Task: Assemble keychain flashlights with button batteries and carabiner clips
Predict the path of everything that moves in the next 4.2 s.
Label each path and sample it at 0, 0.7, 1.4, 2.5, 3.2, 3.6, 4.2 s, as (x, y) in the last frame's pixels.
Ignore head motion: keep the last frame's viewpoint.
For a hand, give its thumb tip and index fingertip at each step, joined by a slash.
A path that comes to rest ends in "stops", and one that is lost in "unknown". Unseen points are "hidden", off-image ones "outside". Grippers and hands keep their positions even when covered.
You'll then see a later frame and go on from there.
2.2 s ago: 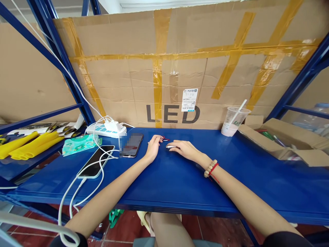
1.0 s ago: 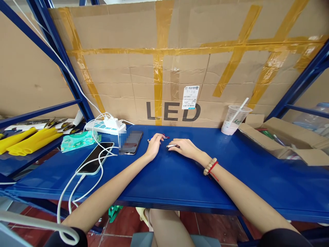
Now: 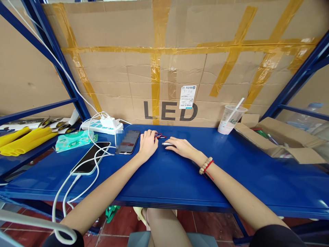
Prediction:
silver keychain flashlight: (168, 144) (166, 146) hidden (182, 139) (160, 143) stops
red keychain flashlight: (159, 137) (162, 142) (173, 140) (187, 134) (192, 133) stops
red keychain flashlight: hidden (163, 141) (173, 139) hidden (194, 133) stops
left hand: (157, 137)/(160, 136) (161, 143)/(164, 140) (161, 137)/(164, 136) (163, 139)/(167, 140) (162, 143)/(162, 143) (165, 145)/(164, 144) (165, 143)/(163, 145)
right hand: (167, 146)/(163, 145) (168, 146)/(164, 141) (172, 142)/(170, 139) (186, 142)/(186, 142) (185, 141)/(180, 139) (176, 141)/(175, 138) (188, 134)/(186, 130)

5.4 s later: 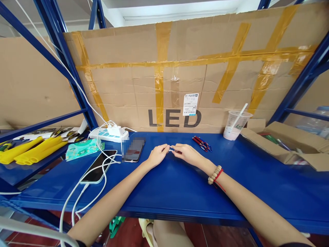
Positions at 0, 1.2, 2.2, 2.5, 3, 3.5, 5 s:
red keychain flashlight: (197, 141) (197, 141) (197, 141) (197, 141) (196, 140) (196, 140) (164, 145)
flashlight cap with silver carabiner: (175, 151) (183, 145) hidden hidden (184, 146) stops
left hand: (170, 145)/(167, 154) (172, 148)/(172, 147) (169, 148)/(171, 147) (169, 151)/(170, 149) (164, 148)/(165, 148) (164, 146)/(165, 146) (169, 142)/(166, 149)
right hand: (172, 151)/(172, 155) (184, 144)/(183, 143) (179, 144)/(179, 145) (179, 148)/(177, 149) (196, 143)/(194, 140) (197, 144)/(198, 143) (174, 147)/(169, 141)

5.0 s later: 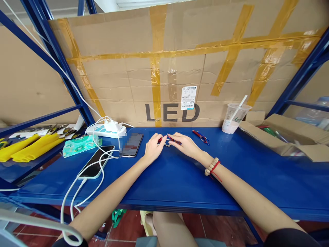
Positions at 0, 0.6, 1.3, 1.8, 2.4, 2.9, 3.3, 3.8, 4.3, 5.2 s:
red keychain flashlight: (160, 140) (167, 140) (166, 142) (164, 139) (168, 141) (165, 145) (163, 146) (163, 145) (163, 144) hidden
red keychain flashlight: (197, 134) (197, 134) (197, 134) (197, 134) (197, 134) (197, 134) (197, 134) (196, 133) (176, 130) (165, 140)
flashlight cap with red carabiner: (175, 141) (175, 144) (183, 131) hidden hidden hidden hidden (184, 143) (184, 143) hidden
flashlight cap with red carabiner: hidden hidden hidden hidden hidden hidden hidden hidden (184, 132) (174, 143)
left hand: (166, 136)/(163, 143) (166, 139)/(166, 144) (170, 142)/(170, 141) (168, 140)/(167, 140) (168, 141)/(171, 144) (168, 146)/(168, 146) (166, 147)/(167, 146) (165, 144)/(166, 143) (168, 142)/(169, 132) (166, 138)/(170, 137)
right hand: (171, 142)/(166, 136) (169, 143)/(169, 145) (181, 132)/(180, 131) (180, 136)/(181, 140) (172, 134)/(171, 138) (173, 145)/(174, 146) (179, 142)/(178, 143) (197, 137)/(198, 135) (181, 131)/(180, 131) (168, 145)/(167, 141)

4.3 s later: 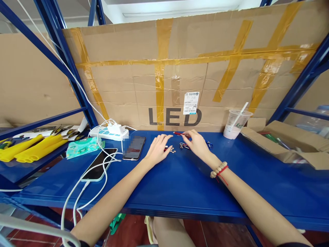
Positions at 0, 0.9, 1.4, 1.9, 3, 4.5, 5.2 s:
red keychain flashlight: (179, 134) (169, 144) (167, 144) (166, 144) (170, 143) (171, 148) (169, 150)
flashlight cap with red carabiner: (187, 136) (177, 147) (177, 147) (176, 147) (177, 138) hidden hidden
left hand: (172, 146)/(173, 136) (170, 142)/(173, 141) (169, 142)/(170, 144) (170, 143)/(170, 144) (174, 145)/(176, 144) (174, 148)/(171, 150) (173, 152)/(171, 149)
right hand: (184, 135)/(183, 135) (171, 149)/(170, 145) (173, 148)/(171, 145) (172, 148)/(169, 143) (177, 140)/(173, 138) (173, 142)/(172, 145) (177, 145)/(177, 147)

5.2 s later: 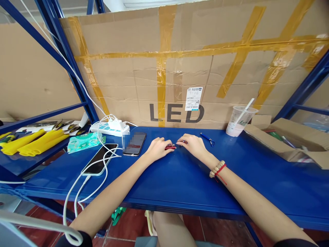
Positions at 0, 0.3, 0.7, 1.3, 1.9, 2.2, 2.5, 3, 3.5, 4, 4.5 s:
blue keychain flashlight: (205, 137) (205, 137) (205, 137) (200, 136) (195, 136) (192, 133) (188, 132) (186, 138) (169, 142) (165, 141) (165, 140)
left hand: (174, 149)/(171, 146) (173, 150)/(170, 149) (172, 149)/(170, 148) (173, 148)/(169, 146) (169, 142)/(165, 148) (168, 141)/(164, 146) (168, 141)/(165, 146) (169, 143)/(169, 142) (173, 145)/(169, 145) (171, 140)/(171, 141) (170, 139)/(168, 143)
right hand: (178, 141)/(178, 144) (177, 146)/(180, 147) (181, 145)/(181, 147) (198, 133)/(199, 132) (196, 138)/(196, 138) (194, 132)/(192, 133) (191, 131)/(188, 130) (187, 131)/(184, 130) (170, 145)/(165, 140) (175, 140)/(166, 134) (172, 140)/(168, 135)

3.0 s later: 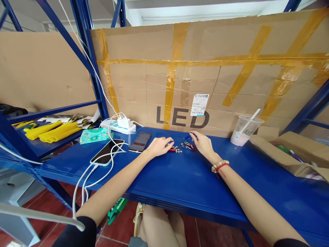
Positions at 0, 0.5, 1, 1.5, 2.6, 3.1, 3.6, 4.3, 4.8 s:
blue keychain flashlight: (190, 139) (173, 141) (170, 139) (170, 138) (168, 141) (169, 142) (170, 142) (173, 140) (173, 142)
right hand: (191, 134)/(188, 133) (174, 145)/(169, 140) (179, 140)/(170, 134) (176, 141)/(172, 136) (174, 144)/(171, 142) (176, 146)/(173, 146) (176, 146)/(173, 146) (181, 139)/(179, 142) (181, 138)/(178, 138)

